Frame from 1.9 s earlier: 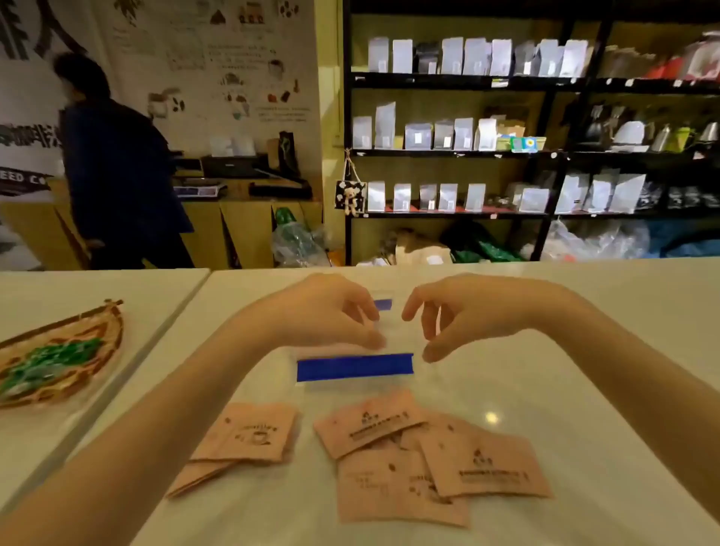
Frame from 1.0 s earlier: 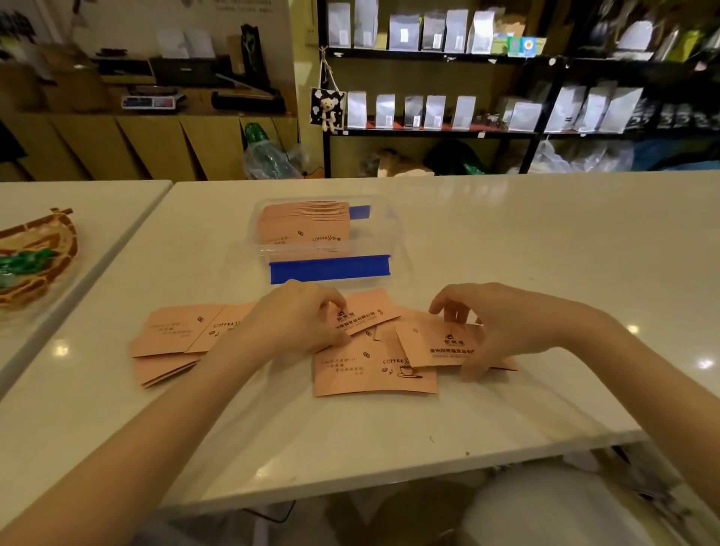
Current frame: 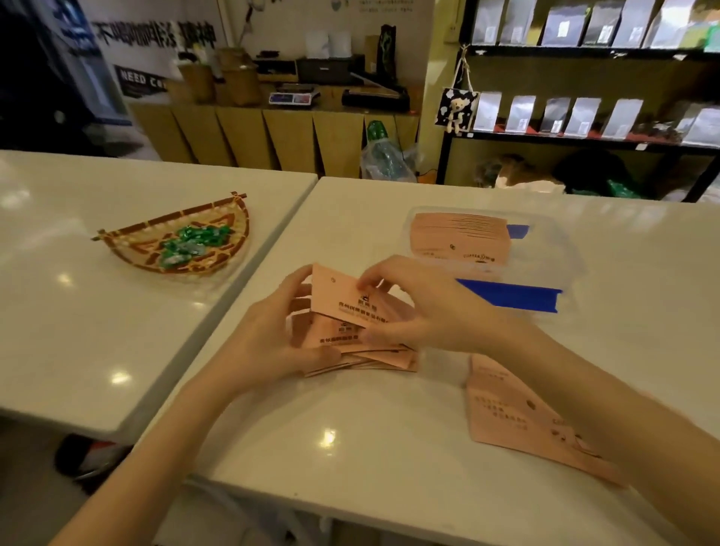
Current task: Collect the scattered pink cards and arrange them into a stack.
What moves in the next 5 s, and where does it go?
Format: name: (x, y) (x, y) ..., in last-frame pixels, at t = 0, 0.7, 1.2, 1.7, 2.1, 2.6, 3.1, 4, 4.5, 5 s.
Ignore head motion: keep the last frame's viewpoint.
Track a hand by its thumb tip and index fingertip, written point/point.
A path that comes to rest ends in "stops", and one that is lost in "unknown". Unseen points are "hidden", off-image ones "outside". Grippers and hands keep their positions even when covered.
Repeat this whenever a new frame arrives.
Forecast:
pink card with printed text: (360, 302) (366, 321) (370, 334) (370, 334) hidden hidden hidden hidden hidden hidden
pink card with coffee cup print: (538, 426) (538, 426) (549, 424) (550, 411) (461, 325) (359, 315) (331, 337) hidden hidden hidden
pink card with coffee cup print: (656, 402) (656, 402) (656, 402) (664, 404) (600, 311) (390, 262) (336, 305) (385, 322) stops
pink card with coffee cup print: (529, 387) (529, 387) (529, 387) (529, 387) (529, 387) (529, 387) (529, 387) (529, 387) (545, 394) (510, 335)
left hand: (348, 358)/(330, 261) (463, 373)/(478, 298) (576, 456)/(584, 385) (568, 449)/(575, 374) (471, 374)/(468, 321) (363, 344)/(357, 299) (329, 354)/(300, 253) (534, 395)/(544, 329) (534, 414)/(532, 363) (503, 359)/(508, 305)
right hand: (353, 332)/(347, 282) (446, 340)/(437, 294) (630, 409)/(609, 358) (621, 423)/(606, 364) (568, 335)/(566, 293) (398, 296)/(398, 257) (349, 334)/(350, 299) (531, 375)/(521, 328) (570, 431)/(557, 372) (534, 363)/(526, 329)

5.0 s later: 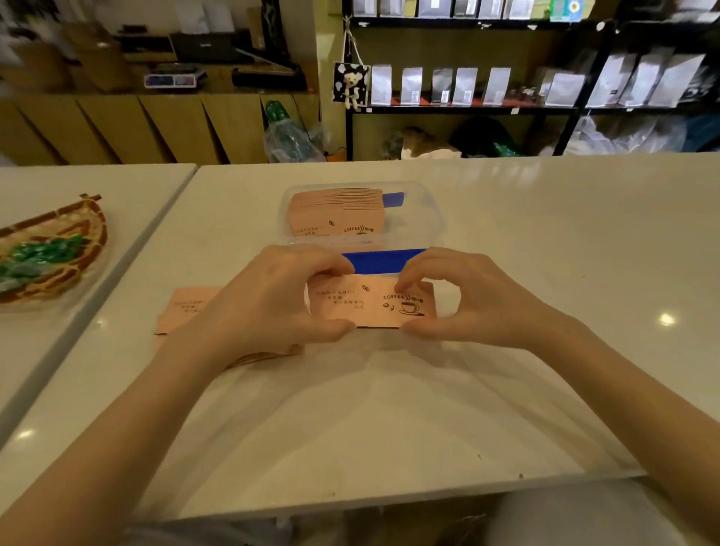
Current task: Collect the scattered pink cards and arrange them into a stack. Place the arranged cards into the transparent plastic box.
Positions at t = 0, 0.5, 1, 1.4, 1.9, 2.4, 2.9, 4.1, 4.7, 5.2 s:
pink card with coffee cup print: (371, 301) (234, 292) (229, 314) (235, 315) (235, 321) (237, 331) (285, 345) hidden hidden hidden
stack of pink cards: (208, 321) (208, 321) (208, 321) (227, 333) (228, 331) (222, 333) (268, 323) (374, 306) stops
left hand: (363, 325)/(367, 272) (208, 320)/(214, 272) (195, 320)/(192, 295) (201, 313)/(182, 306) (216, 337)/(197, 317) (213, 353)/(201, 306) (252, 361)/(249, 302) (361, 350)/(351, 287) (371, 338)/(336, 276) (358, 333)/(342, 280)
right hand: (397, 322)/(390, 291) (248, 303)/(240, 271) (246, 301)/(239, 284) (270, 305)/(306, 313) (266, 321)/(282, 301) (267, 338)/(275, 298) (318, 351)/(309, 306) (406, 346)/(404, 278) (386, 339)/(390, 264) (390, 326)/(396, 270)

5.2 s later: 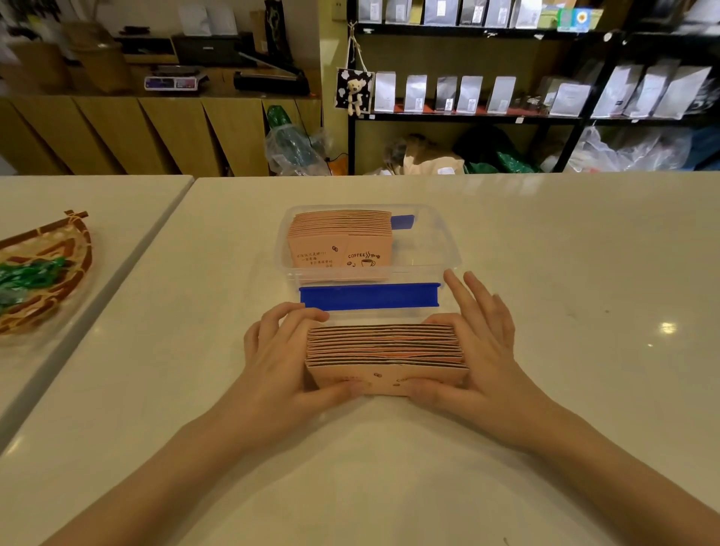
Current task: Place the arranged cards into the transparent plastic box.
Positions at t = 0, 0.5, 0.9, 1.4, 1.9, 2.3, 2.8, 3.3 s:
stack of pink cards: (385, 358) (385, 357) (388, 332) (353, 231) (345, 253) stops
left hand: (367, 393)/(347, 319) (359, 383)/(348, 320) (349, 366)/(357, 301) (319, 242)/(318, 218) (316, 268)/(310, 249) (314, 266)/(302, 242) (311, 259)/(304, 232) (310, 260)/(304, 233)
right hand: (404, 383)/(407, 310) (417, 380)/(402, 320) (429, 360)/(421, 301) (384, 239)/(388, 211) (371, 261)/(372, 240) (378, 261)/(382, 236) (380, 257)/(389, 254) (400, 243)/(395, 263)

